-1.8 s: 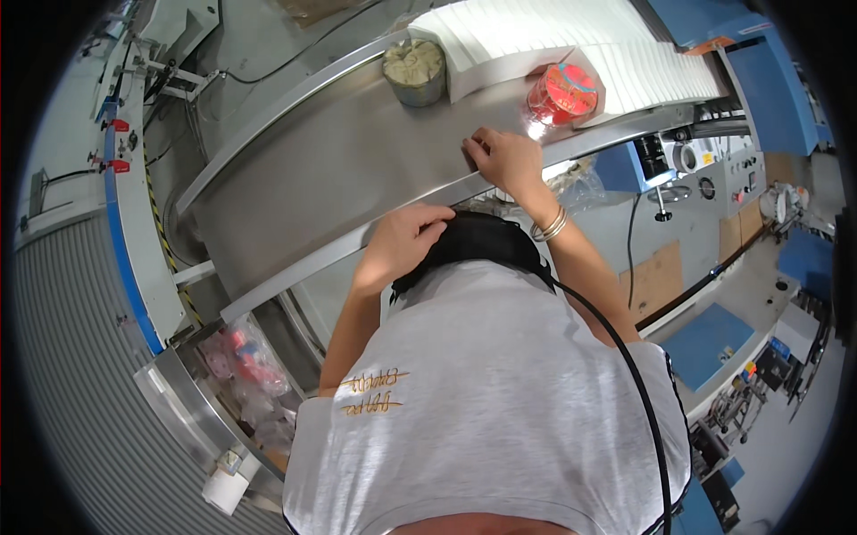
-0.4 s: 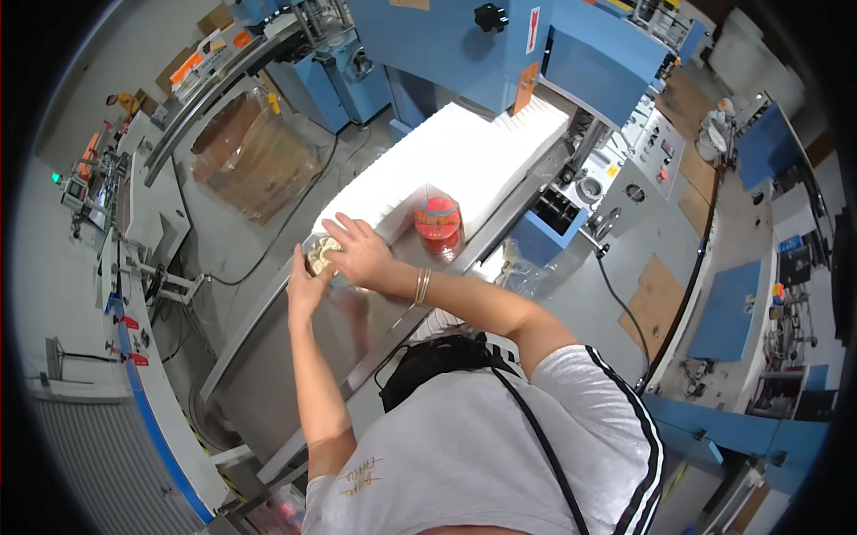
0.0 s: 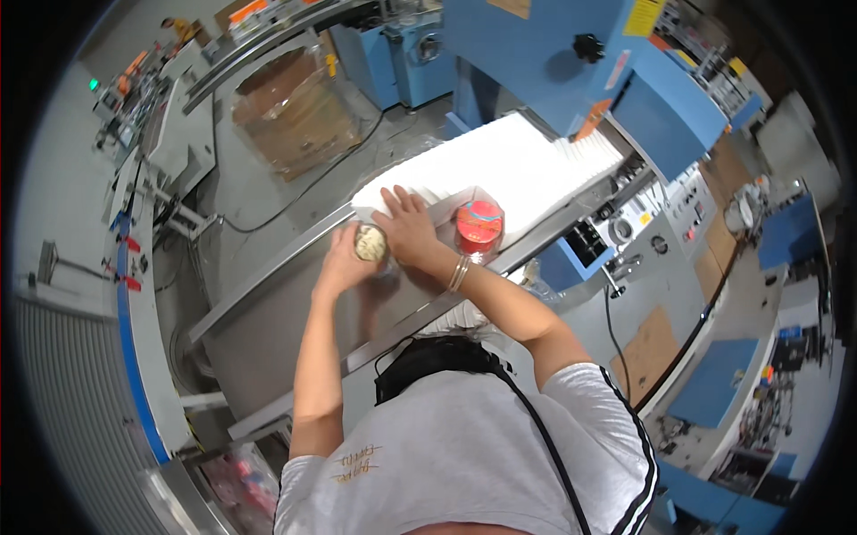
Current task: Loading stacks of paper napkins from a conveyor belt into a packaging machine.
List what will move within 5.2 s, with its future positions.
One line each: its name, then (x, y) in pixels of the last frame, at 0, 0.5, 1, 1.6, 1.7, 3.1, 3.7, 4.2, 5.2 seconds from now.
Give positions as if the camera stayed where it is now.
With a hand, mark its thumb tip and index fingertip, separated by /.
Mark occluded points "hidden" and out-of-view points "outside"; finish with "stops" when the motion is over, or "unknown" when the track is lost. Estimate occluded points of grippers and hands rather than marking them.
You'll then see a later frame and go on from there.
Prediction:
clear jar with pale yellow contents: (371, 246) (393, 295) (391, 298) (391, 298) (391, 298) (354, 282) (352, 243) stops
long stack of white napkins: (449, 171) (443, 177) (449, 177) (448, 177) (448, 176) (434, 181) (424, 189) stops
left hand: (382, 266)/(355, 223) (396, 274)/(390, 261) (376, 206)/(382, 211) (380, 198)/(369, 196) (379, 199)/(366, 196) (369, 226)/(352, 207) (323, 267)/(324, 263) (335, 285)/(329, 276) (312, 295)/(317, 295)
right hand: (384, 233)/(374, 214) (400, 233)/(382, 209) (435, 261)/(421, 234) (522, 219)/(521, 203) (521, 216)/(520, 201) (363, 310)/(341, 273) (377, 309)/(380, 301) (384, 298)/(397, 303) (387, 292)/(402, 297)

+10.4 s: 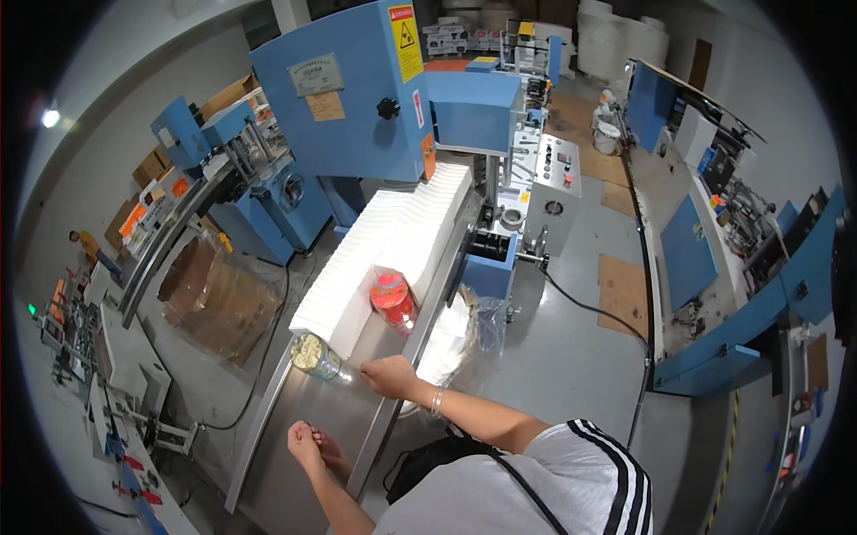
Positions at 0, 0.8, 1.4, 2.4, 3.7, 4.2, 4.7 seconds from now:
clear jar with pale yellow contents: (315, 357) (315, 357) (315, 357) (315, 357) (306, 354) (317, 354) (356, 384)
left hand: (301, 422)/(304, 423) (300, 425)/(302, 424) (296, 435)/(299, 434) (299, 441)/(303, 443) (314, 364)/(298, 362) (312, 360)/(297, 351) (325, 370)/(317, 370)
right hand: (363, 375)/(371, 375) (363, 377)/(367, 375) (372, 401)/(377, 396) (374, 406)/(374, 404) (375, 391)/(380, 392) (393, 367)/(394, 369) (426, 317)/(419, 320)

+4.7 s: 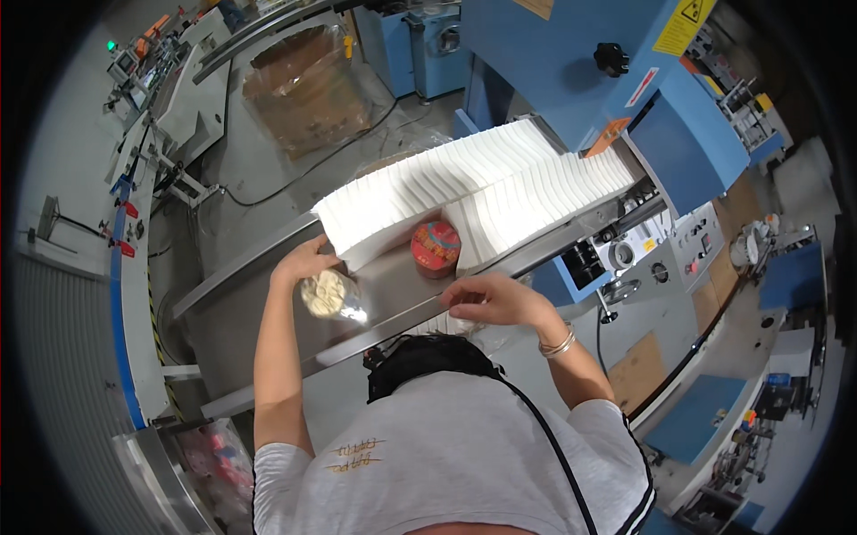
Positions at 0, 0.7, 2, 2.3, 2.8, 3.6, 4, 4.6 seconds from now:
clear jar with pale yellow contents: (329, 294) (329, 294) (329, 294) (329, 294) (329, 294) (329, 294) (333, 314) (476, 162)
long stack of white napkins: (435, 185) (424, 191) (427, 190) (422, 189) (397, 201) (300, 266) (311, 258) (316, 263)
left hand: (335, 252)/(331, 240) (321, 214)/(336, 217) (325, 214)/(331, 215) (331, 211)/(331, 218) (336, 219)/(328, 223) (248, 284)/(249, 270) (248, 284)/(240, 271) (236, 289)/(236, 282)
right hand: (456, 306)/(449, 299) (519, 130)/(523, 127) (515, 138)/(521, 139) (506, 142)/(521, 148) (473, 147)/(487, 144) (372, 222)/(396, 205) (328, 332)/(337, 286) (467, 170)/(491, 136)

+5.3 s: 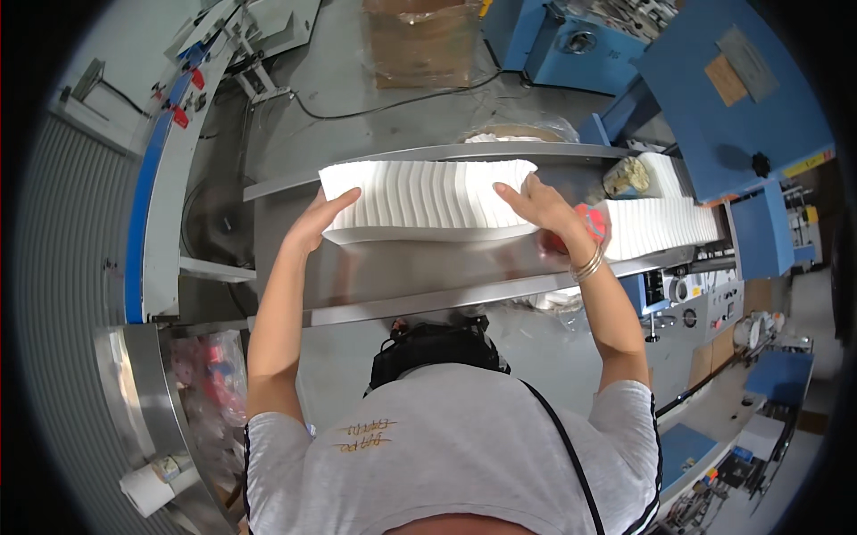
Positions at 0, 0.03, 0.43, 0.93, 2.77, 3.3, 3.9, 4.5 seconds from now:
long stack of white napkins: (426, 201) (419, 202) (361, 238) (371, 244) (138, 405) (132, 398) stops
small bundle of white napkins: hidden hidden hidden hidden hidden (115, 342) (123, 319) (111, 244)
left hand: (356, 191)/(334, 181) (348, 194)/(328, 184) (280, 245)/(277, 231) (304, 239)/(303, 243) (136, 397)/(127, 414) (139, 352)/(129, 350) (137, 359)/(129, 361) (138, 359)/(131, 358)
right hand: (498, 187)/(533, 189) (488, 190)/(524, 192) (457, 197)/(473, 209) (444, 231)/(456, 225) (127, 347)/(135, 341) (137, 334)/(136, 332) (132, 309)/(139, 307) (140, 339)/(133, 341)

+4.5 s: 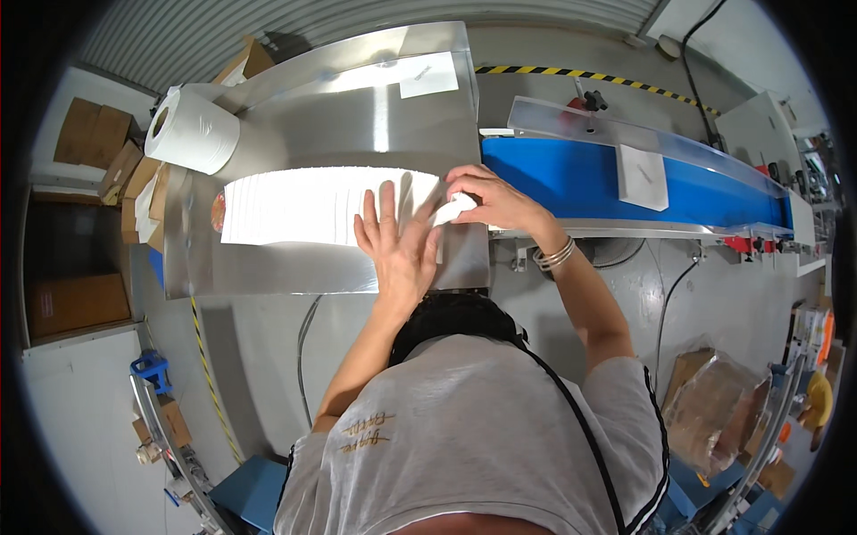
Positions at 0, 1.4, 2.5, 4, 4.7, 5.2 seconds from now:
long stack of white napkins: (329, 206) (314, 206) (307, 206) (297, 205) (288, 207) (283, 206)
small bundle of white napkins: (453, 209) (715, 193) (715, 193) hidden hidden hidden
small bundle of white napkins: hidden (367, 224) (717, 171) (717, 171) (717, 171) hidden
small bundle of white napkins: hidden hidden (523, 171) (727, 180) stops
small bundle of white napkins: hidden hidden hidden (462, 176) (640, 165) (640, 165)
small bundle of white napkins: hidden hidden hidden hidden (416, 201) (571, 170)
left hand: (422, 228)/(422, 206) (408, 225)/(407, 203) (380, 219)/(376, 196) (359, 219)/(351, 195) (345, 215)/(340, 192) (346, 217)/(348, 198)
right hand: (458, 209)/(452, 179) (445, 210)/(435, 175) (542, 150)/(558, 156) (497, 156)/(507, 162) (433, 180)/(442, 175) (454, 179)/(459, 145)

